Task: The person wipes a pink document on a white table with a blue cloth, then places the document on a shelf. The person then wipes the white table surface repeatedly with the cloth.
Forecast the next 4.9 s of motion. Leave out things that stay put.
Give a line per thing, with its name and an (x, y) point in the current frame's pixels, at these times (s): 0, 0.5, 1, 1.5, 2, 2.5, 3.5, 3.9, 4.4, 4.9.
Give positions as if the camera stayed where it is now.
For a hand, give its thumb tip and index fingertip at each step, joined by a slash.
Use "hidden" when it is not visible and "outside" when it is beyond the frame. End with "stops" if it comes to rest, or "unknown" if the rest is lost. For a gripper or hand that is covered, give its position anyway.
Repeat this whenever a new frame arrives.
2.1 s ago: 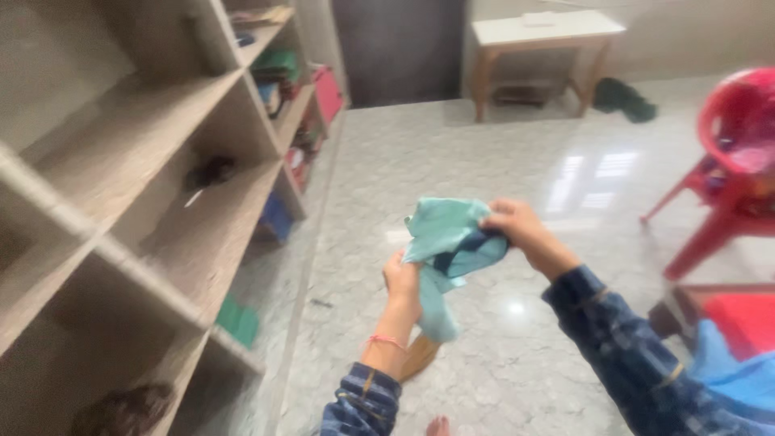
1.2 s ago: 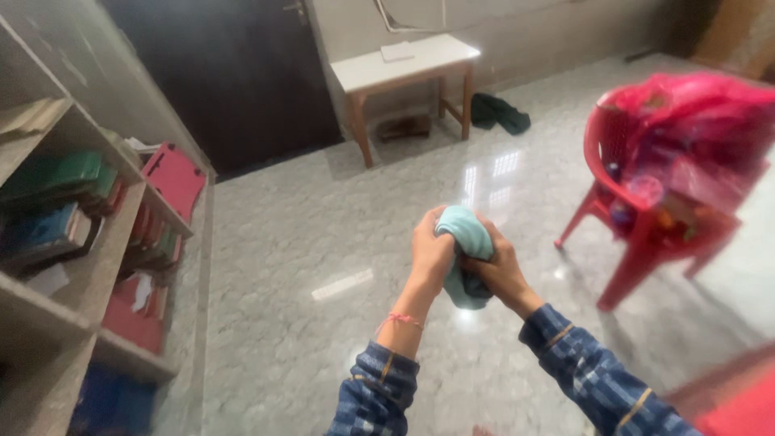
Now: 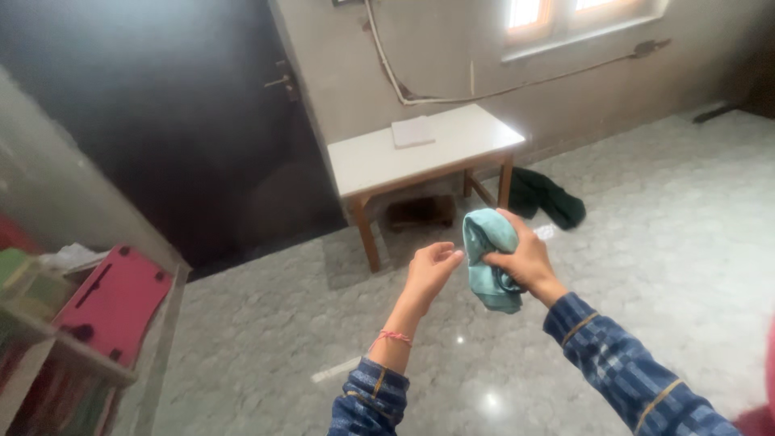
light blue cloth: (490, 256) (471, 150) (453, 121) (453, 110) (452, 123) (448, 132) (421, 132) (413, 120) (409, 124) (402, 142)
left hand: (460, 254)/(451, 245) (447, 159)/(439, 157) (438, 127)/(430, 130) (438, 118)/(429, 120) (427, 126)/(417, 128) (406, 163)/(393, 159) (421, 160)/(406, 153) (424, 155)/(400, 150) (425, 160)/(399, 154) (425, 161)/(400, 156)
right hand: (485, 258)/(497, 211) (468, 150)/(476, 122) (451, 120)/(459, 98) (452, 111)/(459, 92) (452, 124)/(457, 107) (450, 134)/(453, 119) (420, 139)/(411, 133) (416, 128)/(409, 117) (407, 134)/(406, 123) (410, 148)/(401, 141)

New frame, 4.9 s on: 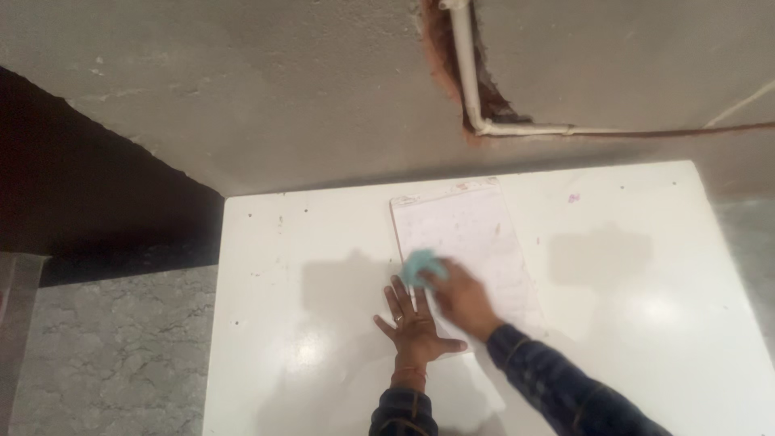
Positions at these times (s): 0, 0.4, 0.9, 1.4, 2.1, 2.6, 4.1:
light blue cloth: (425, 269) (520, 233) (477, 285) (532, 276) (512, 302) (487, 305) (457, 236)
pink document: (463, 260) (455, 264) (459, 262) (457, 257) (444, 283) (435, 274) (448, 299)
left hand: (465, 350)/(412, 282) (466, 349)/(407, 278) (465, 351)/(408, 275) (449, 307)/(397, 280) (408, 304)/(400, 300) (421, 284)/(411, 286) (432, 375)/(367, 299)
right hand: (440, 295)/(423, 272) (517, 253)/(516, 229) (489, 311)/(475, 283) (524, 277)/(535, 253) (502, 302)/(514, 274) (475, 306)/(488, 275) (466, 264)/(452, 237)

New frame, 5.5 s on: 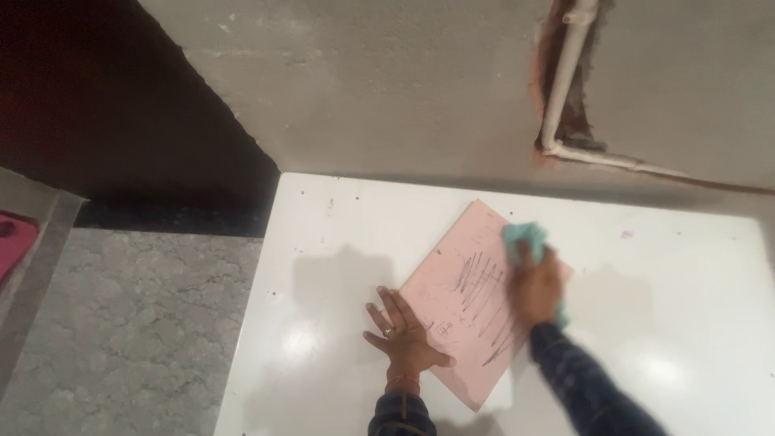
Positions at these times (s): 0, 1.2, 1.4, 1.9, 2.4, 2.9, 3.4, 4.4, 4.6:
light blue cloth: (527, 246) (494, 296) (545, 246) (454, 279) (424, 296) (534, 243) (460, 354) (488, 336) (427, 346)
pink document: (482, 303) (480, 293) (475, 290) (480, 290) (483, 290) (473, 290) (477, 277) (424, 315) (370, 336)
left hand: (455, 362)/(389, 294) (458, 355)/(390, 293) (459, 355)/(389, 292) (453, 356)/(389, 291) (450, 352)/(390, 290) (455, 359)/(390, 291) (452, 351)/(389, 284) (390, 380)/(381, 377) (342, 396)/(327, 410)
right hand: (521, 270)/(523, 239) (507, 323)/(491, 297) (542, 269)/(544, 245) (468, 307)/(451, 279) (428, 328)/(418, 301) (533, 270)/(529, 245) (466, 386)/(453, 362) (486, 363)/(486, 333) (431, 375)/(425, 345)

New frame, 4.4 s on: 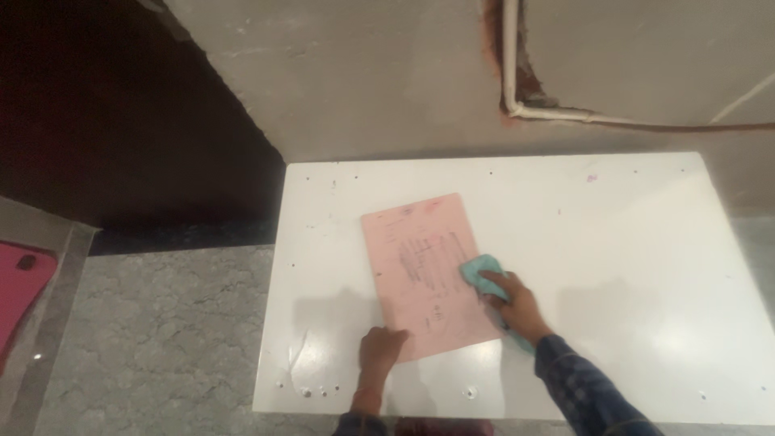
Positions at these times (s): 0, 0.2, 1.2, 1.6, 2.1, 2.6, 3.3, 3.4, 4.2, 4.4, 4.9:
light blue cloth: (487, 279) (434, 292) (410, 308) (410, 308) (410, 308) hidden hidden hidden hidden hidden hidden
pink document: (430, 276) (381, 295) (316, 351) (240, 430) outside outside outside outside outside outside outside
left hand: (406, 336)/(398, 337) (364, 346)/(352, 364) (303, 366)/(289, 366) (238, 403)/(228, 398) outside outside outside outside outside outside outside
right hand: (487, 299)/(484, 273) (440, 313)/(431, 287) (374, 318)/(373, 294) (327, 343)/(335, 333) outside outside outside outside outside outside outside

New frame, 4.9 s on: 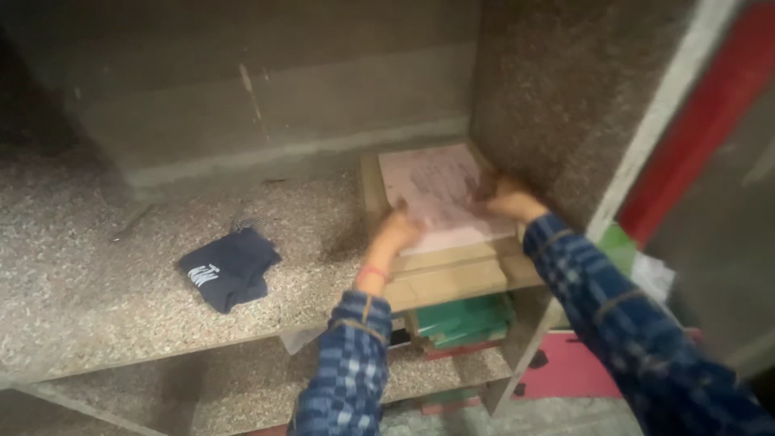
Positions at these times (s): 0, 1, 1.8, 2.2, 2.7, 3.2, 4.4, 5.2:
pink document: (441, 194) (235, 211) stops
navy cloth with white logo: (229, 268) (198, 266) (56, 332) outside outside outside outside outside
small thin metal piece: (133, 222) (133, 222) (133, 222) (133, 222) (133, 222) (133, 222) (133, 222) (91, 236)
left hand: (425, 219)/(399, 186) (248, 284)/(242, 251) (131, 330)/(143, 305) outside outside outside (212, 316)/(218, 296) (111, 308)/(96, 280)
right hand: (476, 203)/(483, 180) (351, 252)/(354, 226) (148, 289)/(149, 295) outside outside outside (209, 271)/(221, 265) (128, 265)/(113, 244)

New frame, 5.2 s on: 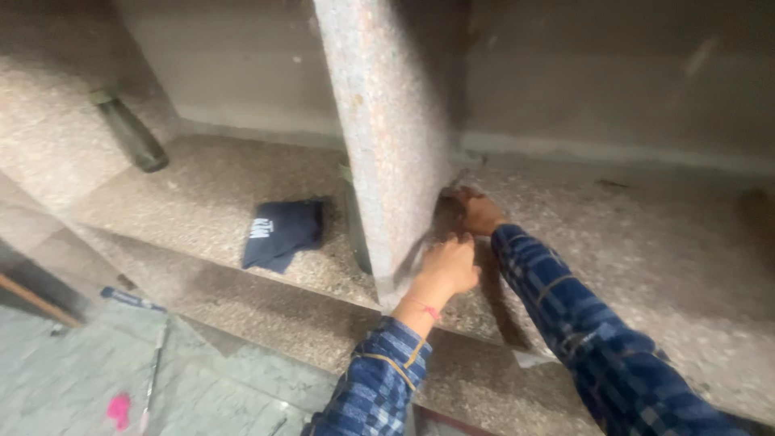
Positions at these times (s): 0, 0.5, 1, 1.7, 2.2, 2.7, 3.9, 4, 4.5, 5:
small thin metal piece: (461, 177) (461, 193) (548, 254) hidden hidden hidden hidden hidden hidden hidden
left hand: (478, 271)/(466, 235) (482, 262)/(466, 220) (556, 348)/(547, 267) (406, 335)/(388, 256) (422, 348)/(406, 267) outside/(586, 349) unknown
right hand: (457, 219)/(451, 193) (458, 224)/(458, 215) (580, 295)/(569, 279) (398, 290)/(394, 287) (429, 274)/(437, 275) (597, 399)/(589, 374) unknown

